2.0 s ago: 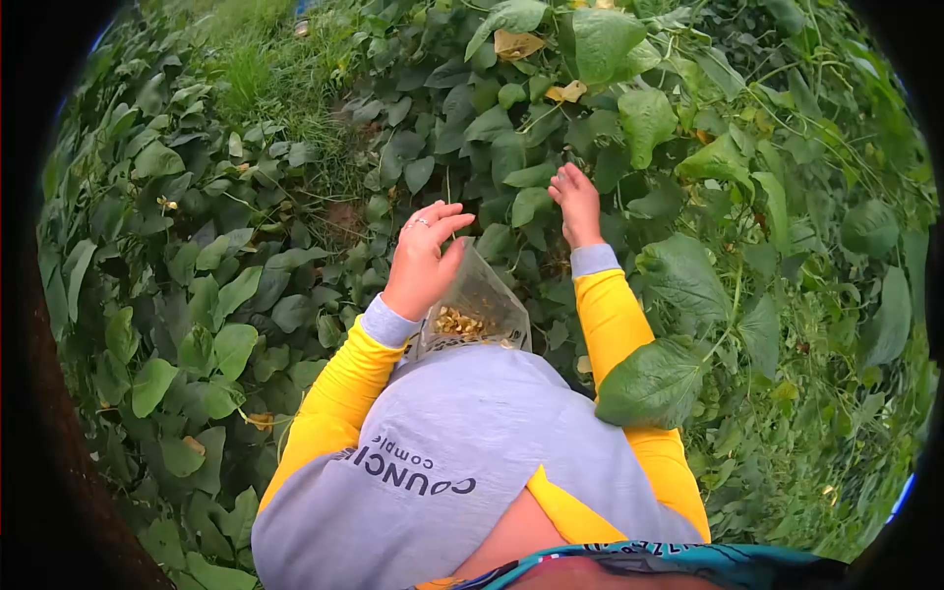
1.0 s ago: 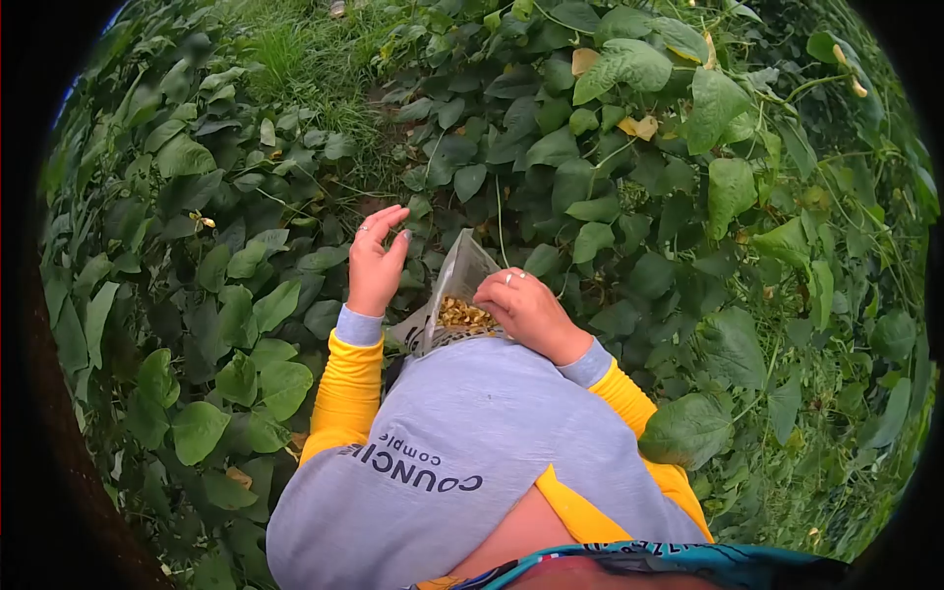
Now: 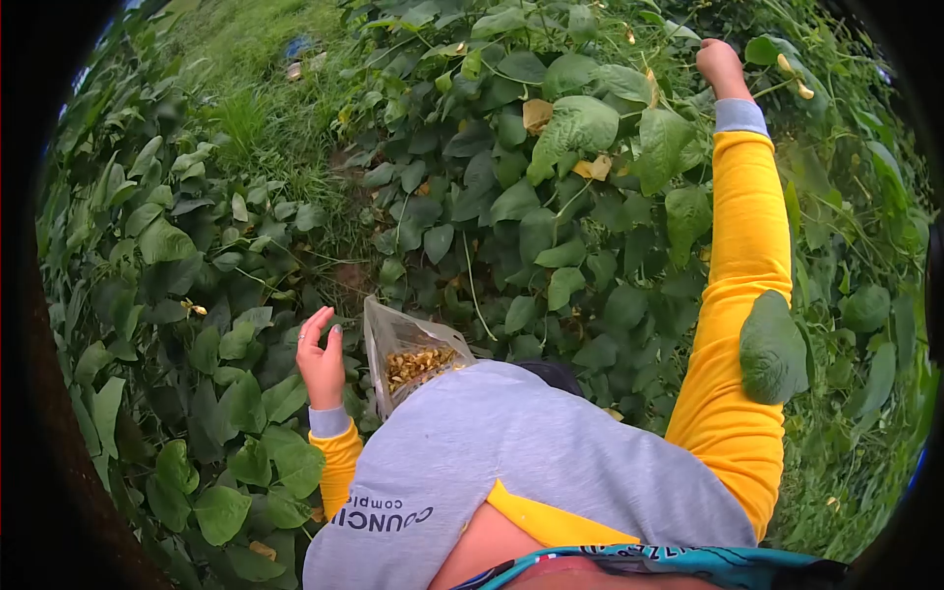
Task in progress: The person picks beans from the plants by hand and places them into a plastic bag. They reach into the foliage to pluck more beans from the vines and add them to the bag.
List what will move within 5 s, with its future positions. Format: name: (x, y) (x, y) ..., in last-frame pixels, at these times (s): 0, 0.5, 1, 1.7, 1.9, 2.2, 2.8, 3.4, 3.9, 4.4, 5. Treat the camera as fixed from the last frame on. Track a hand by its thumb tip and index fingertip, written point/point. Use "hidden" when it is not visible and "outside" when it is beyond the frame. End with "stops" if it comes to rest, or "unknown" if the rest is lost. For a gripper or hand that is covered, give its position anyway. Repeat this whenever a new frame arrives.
clear plastic bag of beans: (411, 354) (411, 354) (411, 354) (411, 354) (411, 354) (411, 354) (411, 354) (373, 118) (376, 129) (361, 116) (363, 129)
left hand: (335, 329)/(329, 310) (355, 230)/(357, 210) (382, 161)/(389, 145) (422, 105)/(434, 90) (429, 53)/(442, 39) outside outside (379, 87)/(385, 84) (361, 111)/(365, 110) (345, 95)/(355, 93) (358, 70)/(370, 66)
right hand: (702, 52)/(700, 40) (680, 70)/(676, 61) (638, 24)/(643, 30) (658, 50)/(656, 46) (662, 51)/(658, 44) (651, 37)/(654, 36) (627, 50)/(631, 45) (600, 47)/(627, 50) (380, 38)/(389, 34) outside outside

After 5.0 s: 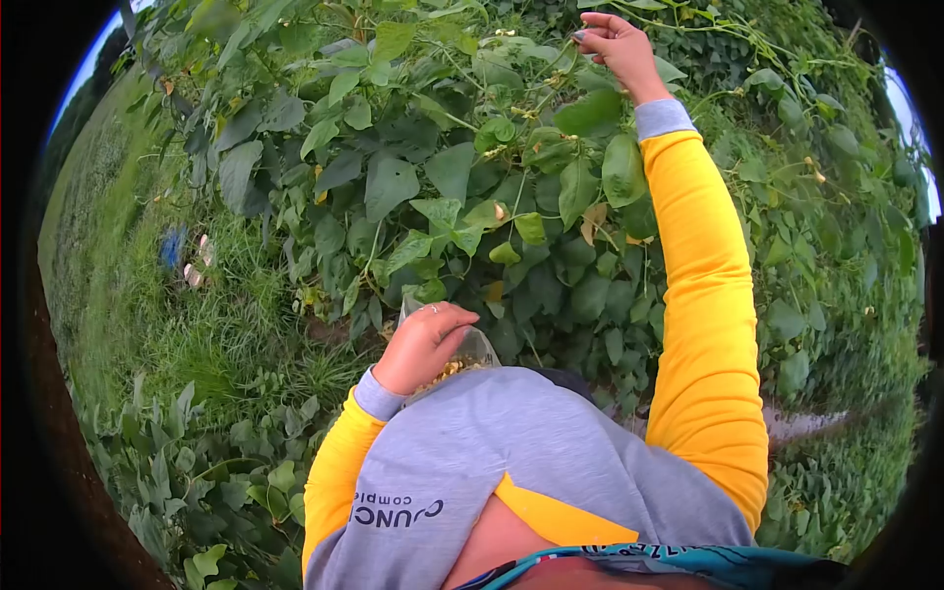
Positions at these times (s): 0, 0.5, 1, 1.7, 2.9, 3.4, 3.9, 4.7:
clear plastic bag of beans: (460, 354) (460, 354) (460, 354) (443, 333) (460, 350) (407, 352) (364, 376) (336, 348)
left hand: (463, 332)/(472, 319) (491, 214)/(504, 205) (488, 275)/(496, 267) (440, 362)/(442, 358) (527, 234)/(540, 223) (411, 374)/(411, 373) (373, 395)/(370, 394) (344, 366)/(345, 356)
right hand: (583, 34)/(583, 19) (598, 186)/(606, 173) (624, 241)/(623, 232) (678, 147)/(681, 142) (521, 335)/(520, 327) (467, 317)/(463, 308) (492, 47)/(481, 33) (514, 71)/(519, 74)

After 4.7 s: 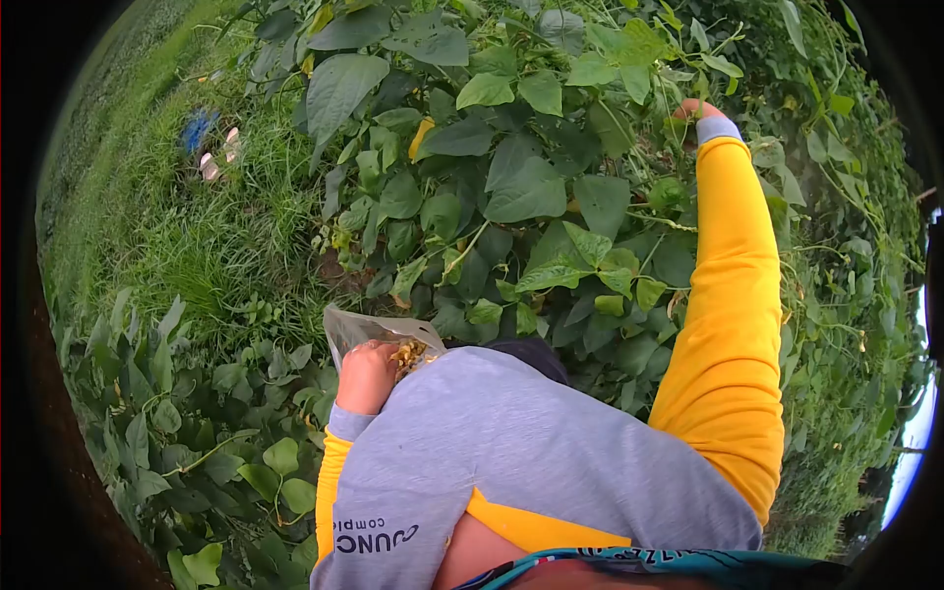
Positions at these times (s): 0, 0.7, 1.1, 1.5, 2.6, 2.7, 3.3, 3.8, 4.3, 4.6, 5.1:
clear plastic bag of beans: (388, 339) (325, 296) (318, 258) (359, 228) (330, 210) (318, 201) (256, 182) (251, 179) (252, 164) (258, 156) (266, 151)
left hand: (391, 362)/(394, 350) (331, 329)/(330, 323) (325, 299)/(324, 289) (349, 257)/(355, 243) (346, 239)/(347, 239) (336, 227)/(338, 227) (227, 177)/(232, 175) (233, 168)/(238, 168) (241, 159)/(246, 159) (251, 155)/(255, 156) (261, 147)/(265, 147)
right hand: (668, 118)/(669, 122) (673, 77)/(673, 67) (658, 71)/(653, 61) (653, 61)/(652, 49) (580, 95)/(589, 92) (446, 84)/(448, 71) (526, 64)/(529, 64) (603, 15)/(622, 19) outside outside (504, 20)/(499, 7)

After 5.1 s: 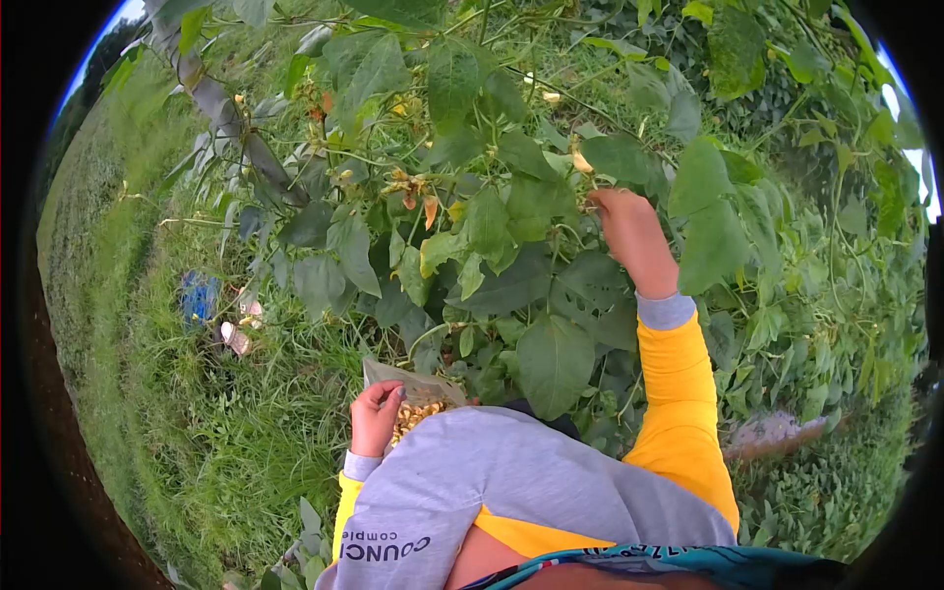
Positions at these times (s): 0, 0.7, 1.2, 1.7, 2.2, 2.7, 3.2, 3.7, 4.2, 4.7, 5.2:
clear plastic bag of beans: (415, 397) (404, 430) (399, 490) (399, 490) (399, 490) (372, 451) (370, 423) (391, 377) (372, 384) (333, 403) (287, 440)
left hand: (399, 391)/(400, 386) (392, 400)/(390, 387) (449, 218)/(390, 125) (368, 234)/(377, 212) (374, 408)/(377, 400) (378, 424)/(379, 412) (277, 124)/(282, 112) (324, 91)/(321, 101) (303, 139)/(302, 123) (345, 409)/(341, 404) (299, 458)/(298, 446)
right hand: (621, 198)/(608, 178) (617, 214)/(609, 196) (639, 247)/(639, 243) (660, 268)/(658, 255) (426, 448)/(424, 439) (410, 436)/(396, 421) (411, 420)/(400, 408) (430, 389)/(418, 380) (411, 391)/(399, 382) (353, 270)/(352, 233) (334, 245)/(334, 237)

